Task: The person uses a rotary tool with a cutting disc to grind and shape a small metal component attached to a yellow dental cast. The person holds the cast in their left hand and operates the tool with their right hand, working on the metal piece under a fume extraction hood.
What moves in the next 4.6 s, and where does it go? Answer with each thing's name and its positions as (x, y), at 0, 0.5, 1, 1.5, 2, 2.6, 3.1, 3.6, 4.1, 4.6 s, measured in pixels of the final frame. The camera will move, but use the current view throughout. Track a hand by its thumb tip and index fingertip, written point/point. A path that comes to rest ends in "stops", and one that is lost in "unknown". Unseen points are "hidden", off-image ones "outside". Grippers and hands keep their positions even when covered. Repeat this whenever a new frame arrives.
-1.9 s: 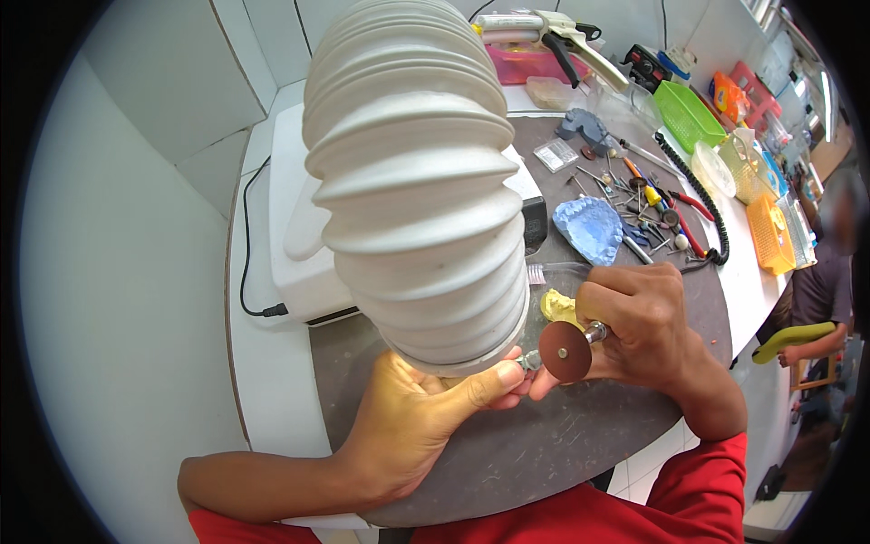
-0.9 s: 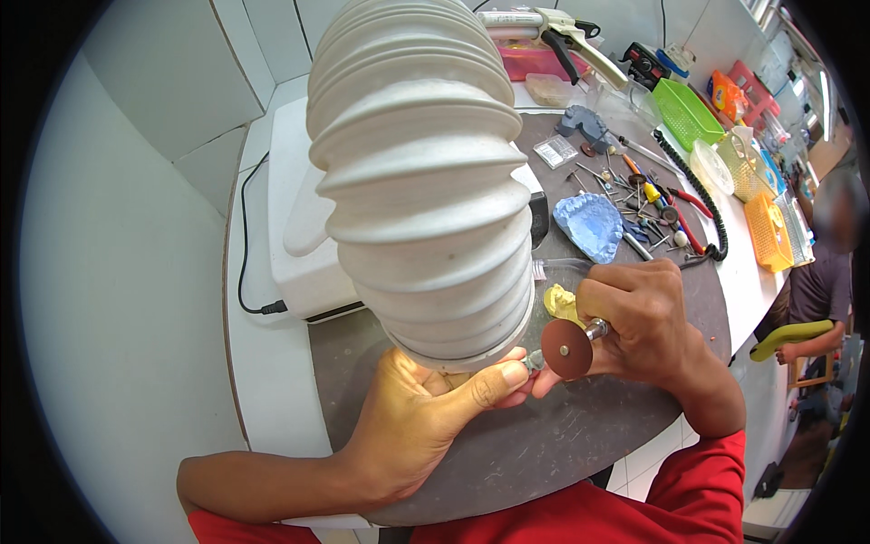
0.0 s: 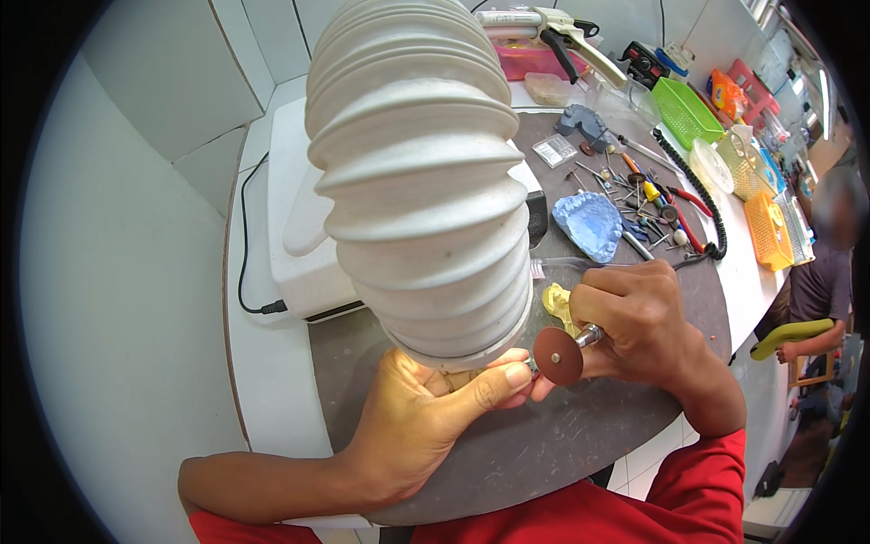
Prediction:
rotary handpiece with brown cutting disc: (565, 354) (573, 338) (577, 342) (568, 352) (571, 351) (571, 345) (576, 349) stops
left hand: (519, 375)/(524, 350) (521, 373)/(523, 348) (515, 366)/(522, 351) (519, 367)/(526, 351) (519, 368)/(525, 354) (518, 366)/(523, 355) (518, 361)/(523, 359) (521, 362)/(526, 357) (515, 356)/(524, 340) (515, 353)/(529, 340)
right hand: (538, 369)/(600, 323) (538, 368)/(600, 318) (538, 369)/(601, 318) (538, 374)/(601, 321) (537, 372)/(600, 318) (538, 374)/(603, 319) (539, 364)/(608, 318) (539, 368)/(604, 317) (547, 352)/(608, 314) (543, 357)/(605, 314)

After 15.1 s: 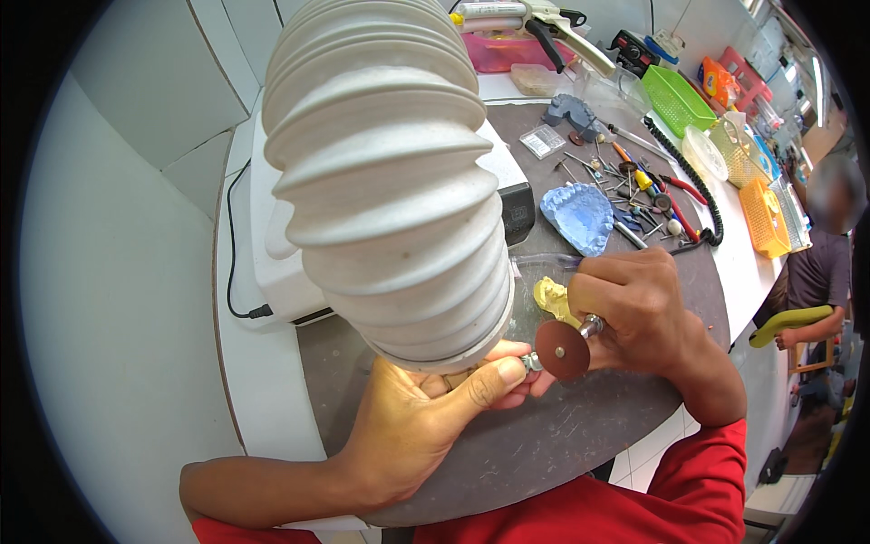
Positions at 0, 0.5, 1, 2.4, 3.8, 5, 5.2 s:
rotary handpiece with brown cutting disc: (571, 347) (570, 350) (570, 353) (568, 350) (597, 328) (570, 345) (571, 345)

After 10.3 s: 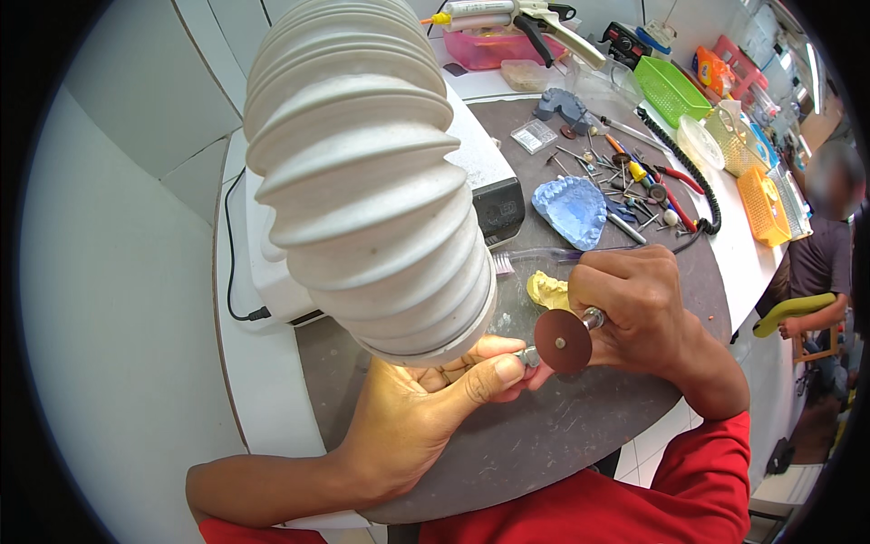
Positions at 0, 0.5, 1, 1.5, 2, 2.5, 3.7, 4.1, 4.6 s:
rotary handpiece with brown cutting disc: (571, 339) (564, 342) (570, 337) (568, 337) (569, 338) (568, 338) (611, 246) (602, 250) (594, 252)
small metal dental crown: (530, 358) (526, 356) (527, 353) (526, 354) (526, 355) (530, 354) (556, 345) stops
right hand: (534, 357)/(587, 306) (534, 356)/(589, 307) (536, 349)/(591, 306) (534, 352)/(591, 307) (532, 355)/(590, 305) (532, 358)/(587, 308) (588, 279)/(627, 248) (589, 281)/(645, 250) (596, 277)/(646, 250)

